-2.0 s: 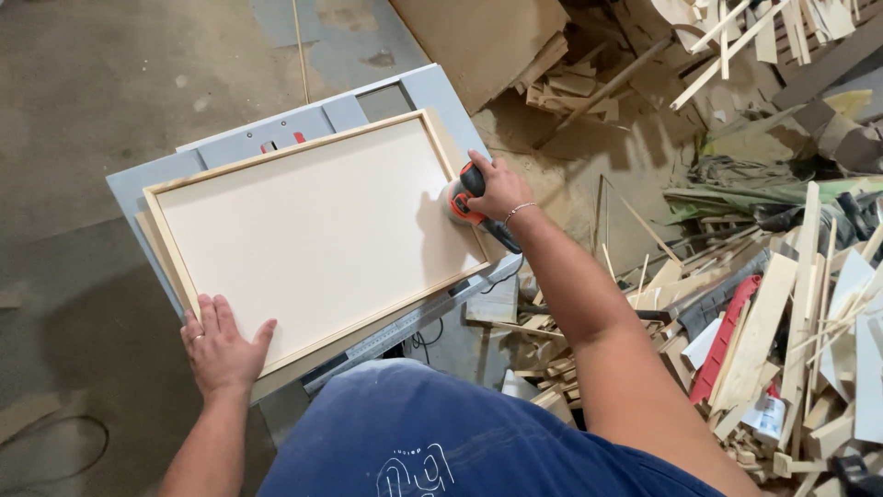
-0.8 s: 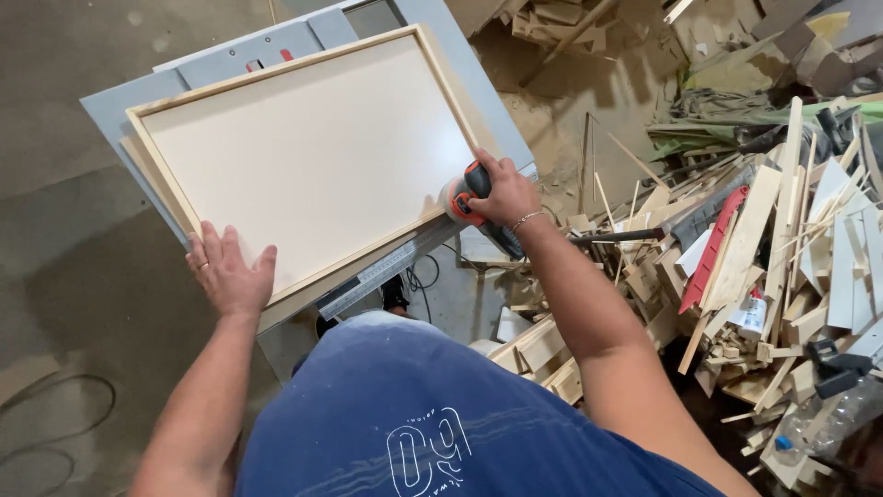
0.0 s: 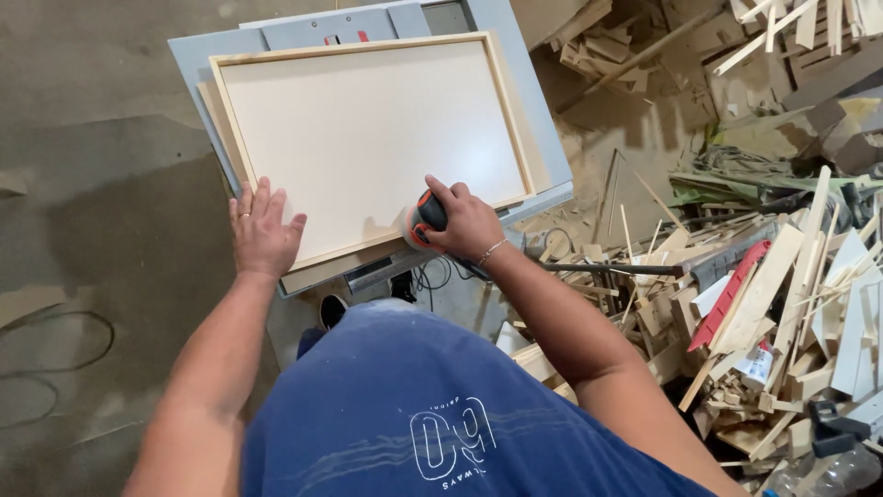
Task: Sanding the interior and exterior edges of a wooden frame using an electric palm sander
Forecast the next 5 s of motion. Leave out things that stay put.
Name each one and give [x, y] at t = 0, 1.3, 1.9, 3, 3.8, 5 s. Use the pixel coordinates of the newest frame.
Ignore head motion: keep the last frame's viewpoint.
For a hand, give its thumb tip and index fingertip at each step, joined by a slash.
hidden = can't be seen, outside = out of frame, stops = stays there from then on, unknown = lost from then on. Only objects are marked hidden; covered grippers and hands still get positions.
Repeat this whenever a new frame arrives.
orange and black palm sander: [426, 220] [294, 273] [346, 249] [514, 204] [549, 173] [520, 58]
left hand: [307, 218]/[283, 193] [267, 206]/[272, 188] [294, 228]/[265, 193] [297, 228]/[267, 196] [314, 230]/[276, 201] [314, 220]/[278, 191]
right hand: [427, 235]/[429, 179] [308, 295]/[267, 251] [347, 271]/[330, 215] [513, 211]/[532, 164] [547, 178]/[568, 135] [523, 55]/[533, 9]

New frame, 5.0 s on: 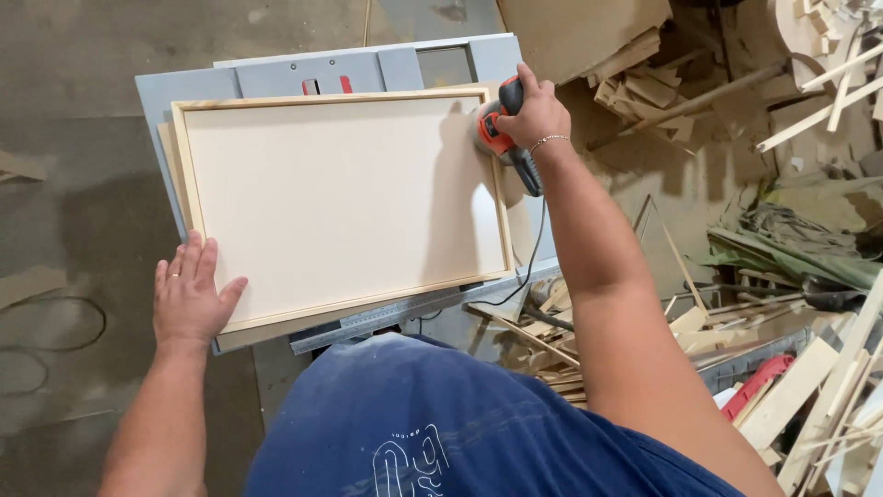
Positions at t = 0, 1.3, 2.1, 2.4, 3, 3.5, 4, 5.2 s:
orange and black palm sander: [499, 121] [482, 82] [495, 140] [499, 173] [507, 258] [490, 285] [418, 300] [518, 252]
wooden frame with white panel: [345, 204] [345, 204] [345, 204] [345, 204] [345, 204] [345, 204] [334, 196] [387, 190]
left hand: [241, 279]/[210, 241] [242, 274]/[213, 241] [242, 276]/[208, 240] [241, 280]/[206, 240] [237, 283]/[201, 241] [228, 277]/[189, 246] [204, 275]/[187, 249] [289, 264]/[270, 210]
right hand: [501, 119]/[519, 68] [485, 76]/[501, 20] [497, 140]/[509, 87] [502, 181]/[516, 127] [510, 269]/[531, 218] [488, 295]/[517, 246] [411, 310]/[441, 260] [514, 257]/[545, 212]

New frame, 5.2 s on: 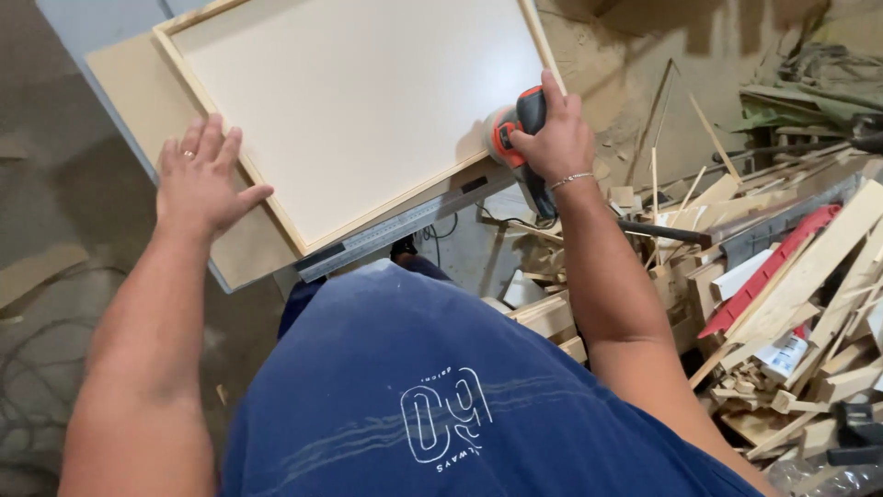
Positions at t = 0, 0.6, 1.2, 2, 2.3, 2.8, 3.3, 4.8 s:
orange and black palm sander: [519, 131] [356, 217] [269, 259] [215, 226] [205, 225] [231, 256] [285, 238] [217, 254]
wooden frame with white panel: [362, 90] [333, 131] stops
left hand: [270, 189]/[234, 132] [249, 189]/[230, 132] [245, 188]/[227, 131] [222, 160]/[226, 123] [216, 158]/[221, 120] stops
right hand: [515, 137]/[544, 75] [357, 231]/[376, 169] [276, 279]/[273, 218] [226, 245]/[202, 180] [217, 245]/[192, 183] [245, 277]/[224, 219] [295, 260]/[288, 193] [229, 274]/[208, 216]

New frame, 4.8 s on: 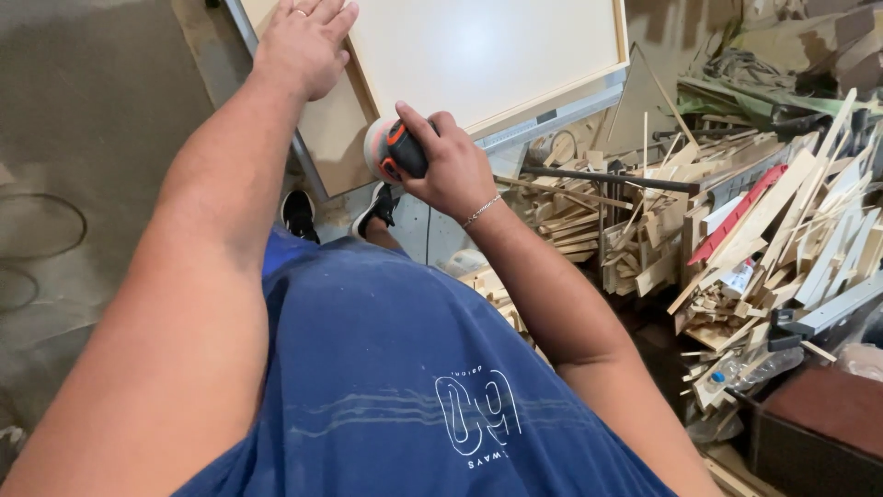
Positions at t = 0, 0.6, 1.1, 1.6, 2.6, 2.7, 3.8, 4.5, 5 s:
orange and black palm sander: [396, 149] [392, 151] [397, 118] [389, 155] [411, 166] [400, 160] [434, 152] [506, 134] [505, 131]
left hand: [346, 52]/[350, 9] [347, 56]/[351, 10] [354, 57]/[350, 8] [361, 61]/[351, 2] [363, 66]/[352, 9] [361, 65]/[351, 10] [361, 56]/[349, 8] [397, 182]/[409, 168] [395, 181]/[404, 165]
right hand: [400, 172]/[399, 107] [391, 172]/[398, 107] [397, 138]/[405, 65] [391, 183]/[391, 116] [424, 193]/[421, 128] [398, 185]/[406, 121] [433, 173]/[445, 110] [501, 154]/[532, 96] [504, 153]/[529, 93]

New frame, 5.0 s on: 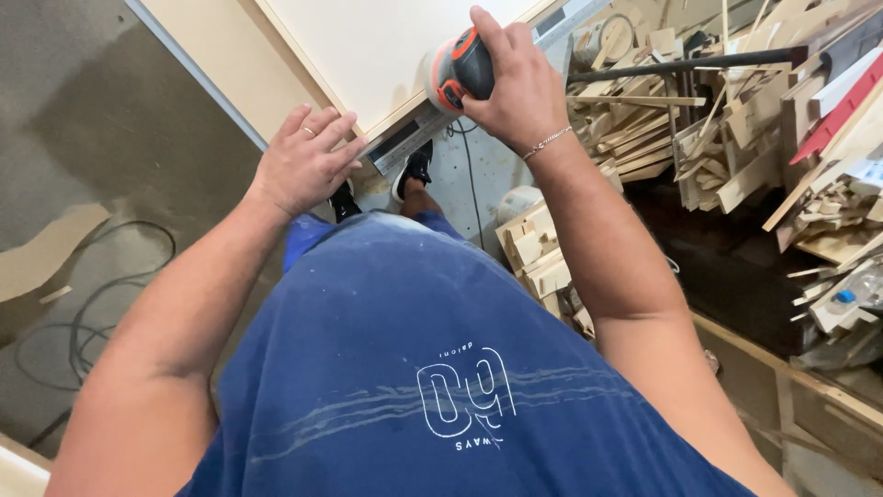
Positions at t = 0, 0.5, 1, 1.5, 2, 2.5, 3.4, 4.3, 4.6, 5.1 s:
orange and black palm sander: [459, 72] [393, 125] [325, 131] [326, 166] [269, 79] [315, 142] [254, 58] [303, 114] [259, 52] [319, 148]
left hand: [358, 161]/[363, 141] outside [226, 1]/outside outside [210, 13]/outside [210, 13]/outside outside [215, 4]/outside outside [277, 23]/outside
right hand: [467, 98]/[475, 13] [419, 153]/[390, 83] [341, 158]/[307, 87] [358, 187]/[310, 126] [290, 101]/[240, 12] [338, 166]/[299, 98] [283, 79]/outside [326, 136]/[281, 60] [289, 74]/outside [345, 170]/[308, 104]

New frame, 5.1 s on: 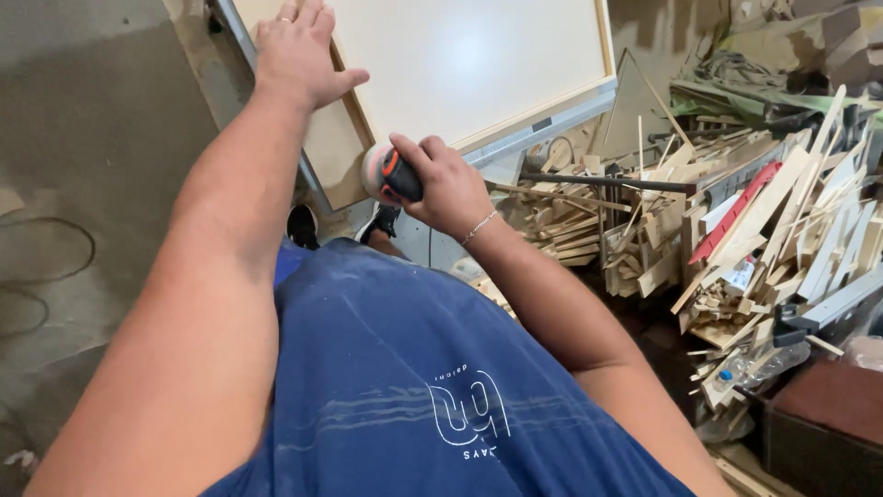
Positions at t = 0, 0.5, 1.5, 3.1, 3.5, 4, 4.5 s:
orange and black palm sander: [390, 174] [493, 125] [649, 82] [658, 108] [649, 139] [625, 123] [619, 85]
wooden frame with white panel: [466, 55] [466, 55] [512, 9] outside outside [456, 22] [478, 6]
left hand: [368, 74]/[327, 18] [369, 78]/[329, 0] [469, 146]/[467, 145] outside outside outside [341, 112]/[321, 72]
right hand: [404, 197]/[396, 138] [498, 143]/[517, 81] [648, 95]/[675, 46] [656, 125]/[682, 77] [645, 156]/[677, 117] [623, 140]/[656, 96] [618, 100]/[646, 51]

